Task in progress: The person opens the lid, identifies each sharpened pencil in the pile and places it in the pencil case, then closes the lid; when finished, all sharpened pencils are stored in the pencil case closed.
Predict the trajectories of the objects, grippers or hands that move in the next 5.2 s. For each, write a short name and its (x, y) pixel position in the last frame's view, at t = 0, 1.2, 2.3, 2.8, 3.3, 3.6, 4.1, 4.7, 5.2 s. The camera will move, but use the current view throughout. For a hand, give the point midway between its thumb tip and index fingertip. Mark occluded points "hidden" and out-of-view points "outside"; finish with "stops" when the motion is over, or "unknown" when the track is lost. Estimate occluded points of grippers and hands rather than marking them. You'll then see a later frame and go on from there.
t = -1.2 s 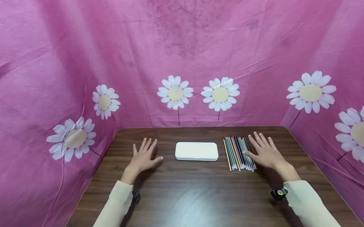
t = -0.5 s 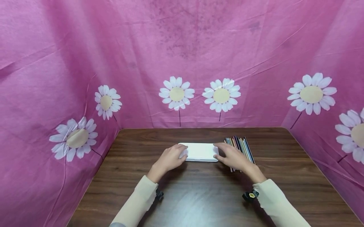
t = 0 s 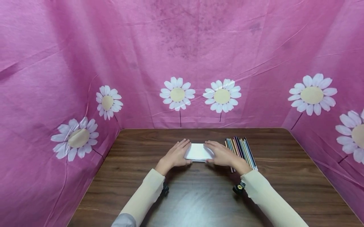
left hand: (194, 154) (194, 155) (194, 157) (194, 154) (186, 150) (186, 151) (187, 154) stops
right hand: (209, 154) (206, 155) (206, 156) (206, 153) (207, 148) (210, 136) (213, 129) (216, 126) (244, 137)

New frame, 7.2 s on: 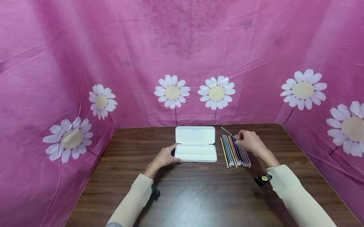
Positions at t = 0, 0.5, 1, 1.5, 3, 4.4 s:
black and white pencil: (234, 137) (215, 137) (200, 140) (192, 146) (196, 154) (196, 154)
right hand: (243, 142) (226, 140) (211, 142) (201, 147) (207, 144) (253, 153)

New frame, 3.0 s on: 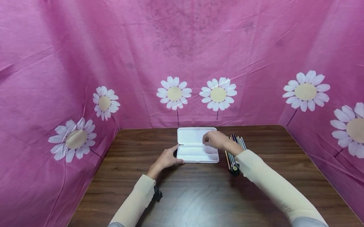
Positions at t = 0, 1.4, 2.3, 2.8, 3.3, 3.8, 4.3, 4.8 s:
gray-blue pencil: (244, 143) (248, 152) (245, 147) (232, 139) (211, 136) (199, 140) (196, 149) (196, 151)
right hand: (209, 145) (255, 155) (252, 150) (240, 143) (222, 141) (209, 142) (204, 149) (203, 152)

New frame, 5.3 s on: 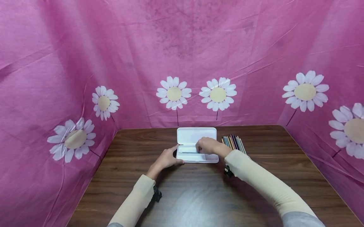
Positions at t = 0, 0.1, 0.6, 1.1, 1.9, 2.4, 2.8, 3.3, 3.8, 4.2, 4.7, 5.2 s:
light teal pencil: (243, 146) (243, 146) (243, 146) (243, 146) (243, 146) (249, 154) (248, 153) (240, 147) (226, 142) (210, 139) (200, 143) (195, 149)
right hand: (204, 153) (204, 153) (207, 151) (228, 145) (252, 155) (256, 157) (255, 156) (247, 149) (234, 144) (220, 142) (209, 144) (203, 150)

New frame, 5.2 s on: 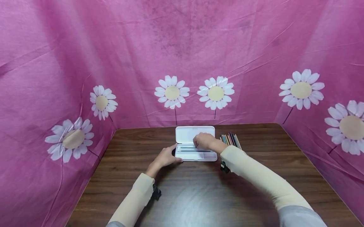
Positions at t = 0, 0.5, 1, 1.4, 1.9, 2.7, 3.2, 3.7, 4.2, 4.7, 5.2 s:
pale yellow pencil: (238, 142) (238, 142) (238, 142) (238, 142) (238, 142) (238, 142) (241, 150) (241, 150) (235, 145) (217, 141) (201, 143)
right hand: (202, 149) (201, 150) (201, 150) (205, 145) (223, 143) (248, 151) (251, 153) (250, 154) (244, 147) (229, 145) (213, 146)

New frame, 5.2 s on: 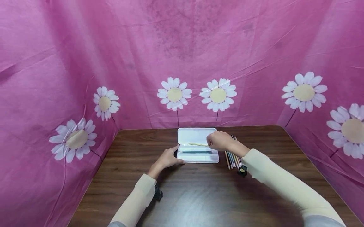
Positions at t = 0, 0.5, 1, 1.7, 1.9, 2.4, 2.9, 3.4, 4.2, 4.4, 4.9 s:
pale yellow pencil: (204, 145) (198, 146) (196, 149) stops
gray pencil: (242, 152) (242, 152) (242, 152) (242, 152) (242, 152) (242, 152) (242, 152) (242, 152) (248, 156) (247, 156) (240, 150)
right hand: (215, 148) (206, 148) (204, 150) (204, 150) (204, 150) (214, 145) (236, 143) (247, 153) (252, 159) (251, 157) (245, 149)

